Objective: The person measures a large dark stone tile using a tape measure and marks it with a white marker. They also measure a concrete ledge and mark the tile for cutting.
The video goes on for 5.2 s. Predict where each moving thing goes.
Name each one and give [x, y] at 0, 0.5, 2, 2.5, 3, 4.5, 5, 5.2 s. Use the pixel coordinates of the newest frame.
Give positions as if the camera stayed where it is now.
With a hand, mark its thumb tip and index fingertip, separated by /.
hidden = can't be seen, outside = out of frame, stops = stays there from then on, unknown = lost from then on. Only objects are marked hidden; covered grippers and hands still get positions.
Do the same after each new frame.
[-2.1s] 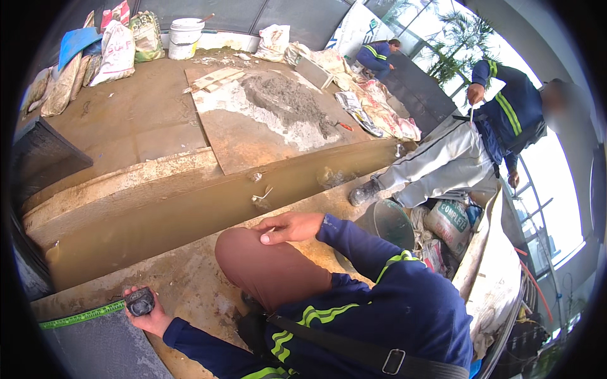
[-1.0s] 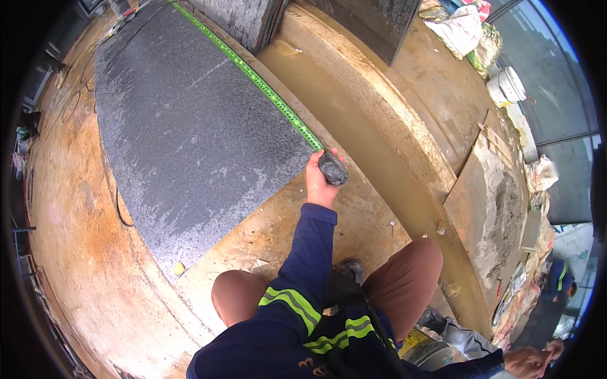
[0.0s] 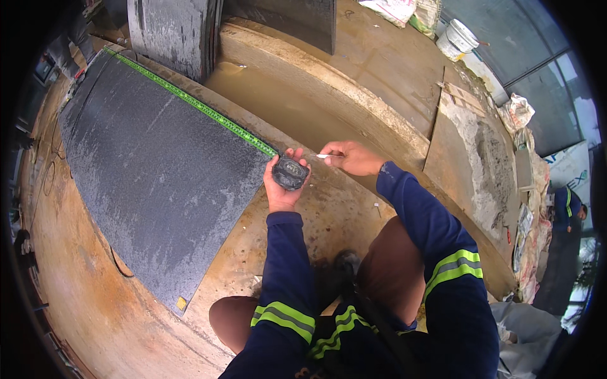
black tape measure with green blade: [289, 173] [288, 175] [304, 175] stops
white marker with red end: [328, 156] [319, 95] [283, 140] [281, 141] stops
right hand: [327, 160]/[326, 157] [309, 107]/[303, 90] [271, 144]/[273, 144] [270, 146]/[273, 145] [270, 146]/[272, 145] [271, 147]/[277, 149] stops

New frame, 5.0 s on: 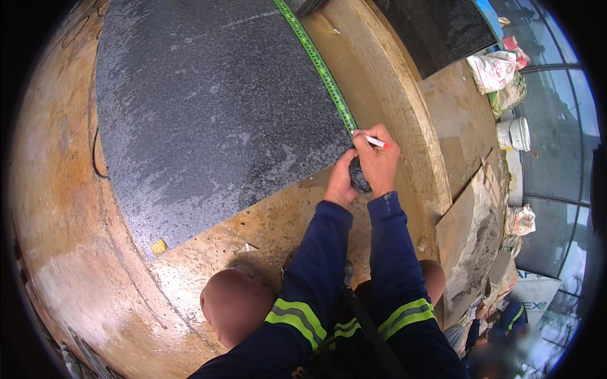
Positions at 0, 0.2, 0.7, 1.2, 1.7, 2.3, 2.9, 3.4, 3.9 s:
black tape measure with green blade: [359, 176] [360, 176] [363, 173] [348, 182] [286, 145] [189, 159] [166, 174] [169, 181] [170, 184]
white marker with red end: [375, 141] [373, 141] [396, 145] [430, 159] [411, 143] [376, 33] [357, 90] [364, 98] [373, 105]
left hand: [354, 147]/[367, 147] [354, 147]/[367, 146] [356, 147]/[367, 149] [348, 154]/[361, 143] [284, 116]/[301, 106] [190, 133]/[206, 127] [166, 149]/[181, 141] [166, 156]/[182, 148] [168, 160]/[184, 152]
right hand: [358, 133]/[363, 140] [357, 134]/[361, 140] [385, 133]/[386, 134] [425, 146]/[426, 139] [409, 130]/[406, 124] [419, 38]/outside [364, 89]/[342, 64] [370, 98]/[353, 74] [377, 101]/[360, 77]

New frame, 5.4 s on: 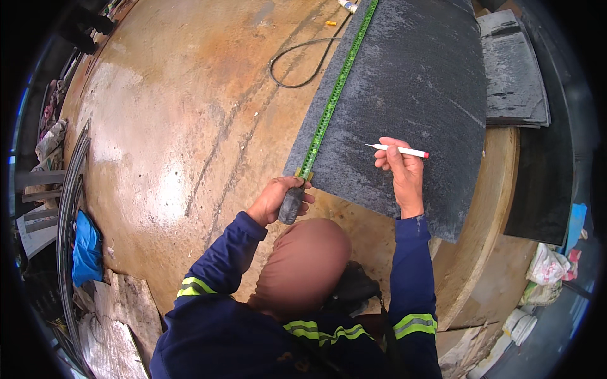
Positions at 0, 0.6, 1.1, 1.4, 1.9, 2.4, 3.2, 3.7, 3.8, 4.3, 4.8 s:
white marker with red end: [400, 150] [330, 136] [310, 136] stops
right hand: [391, 147]/[382, 140] [311, 145]/[316, 145] [304, 152]/[307, 149] stops

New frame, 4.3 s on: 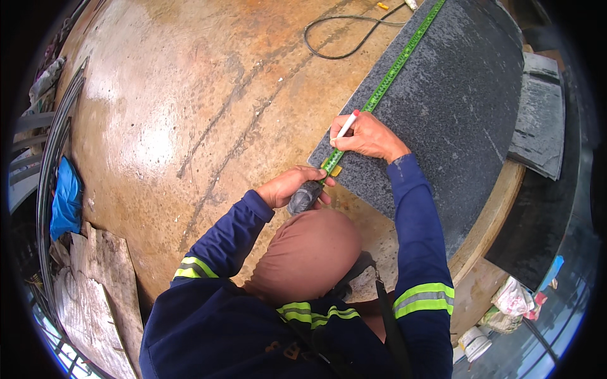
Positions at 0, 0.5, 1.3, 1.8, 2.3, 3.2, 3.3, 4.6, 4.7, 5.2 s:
black tape measure with green blade: [304, 197] [305, 198] [305, 197] [291, 117] [270, 134] [267, 147] [267, 148] [278, 145] stops
white marker with red end: [347, 126] [347, 125] [418, 178] [448, 246] [362, 177] [355, 174] [356, 175] [454, 253] [372, 235] [343, 230]
left hand: [324, 171]/[331, 184] [324, 172]/[331, 185] [325, 169]/[334, 183] [318, 94]/[327, 109] [292, 111]/[300, 122] [288, 123]/[298, 132] [288, 123]/[298, 132] [298, 113]/[304, 119] [298, 112]/[304, 118] [302, 116]/[307, 120]
right hand: [336, 144]/[338, 140] [337, 145]/[339, 141] [388, 179]/[388, 173] [433, 239]/[434, 233] [346, 163]/[351, 166] [342, 164]/[345, 163] [343, 164]/[345, 164] [437, 272]/[443, 255] [389, 263]/[397, 253] [348, 253]/[339, 245]

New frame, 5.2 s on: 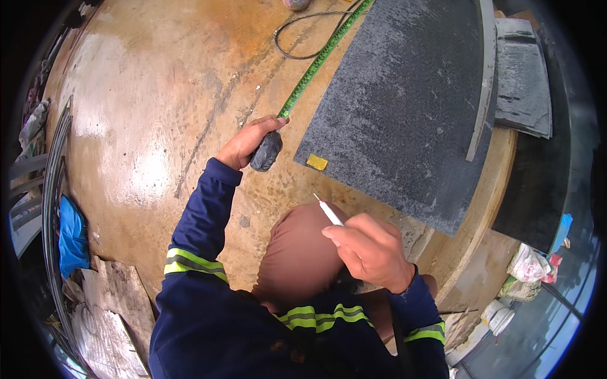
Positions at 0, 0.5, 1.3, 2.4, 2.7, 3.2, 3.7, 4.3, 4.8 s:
black tape measure with green blade: [266, 152] [265, 151] [265, 153] [297, 205] stops
white marker with red end: [334, 219] [373, 202] [354, 143] [358, 137] [339, 125] [329, 121] [329, 122] [329, 122] hidden
left hand: [281, 118]/[288, 122] [279, 118]/[286, 121] [278, 122]/[288, 125] [315, 174]/[329, 186] stops
right hand: [343, 241]/[332, 234] [361, 209]/[357, 191] [328, 142]/[335, 142] [332, 140]/[336, 140] [326, 138]/[326, 135] stops

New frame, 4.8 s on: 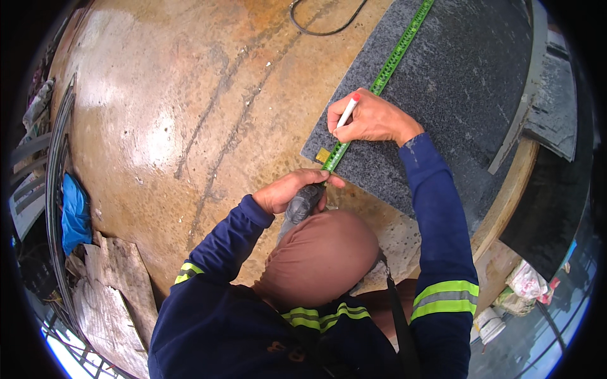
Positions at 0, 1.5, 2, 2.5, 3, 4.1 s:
black tape measure with green blade: [304, 204] [296, 70] [270, 108] [269, 111] [213, 217] outside
white marker with red end: hidden [441, 183] [439, 180] [439, 178] [441, 178] [247, 360]
left hand: [326, 171]/[341, 185] [325, 48]/[332, 48] [282, 83]/[288, 65] [276, 91]/[282, 52] [213, 197]/[209, 162] outside/[176, 351]

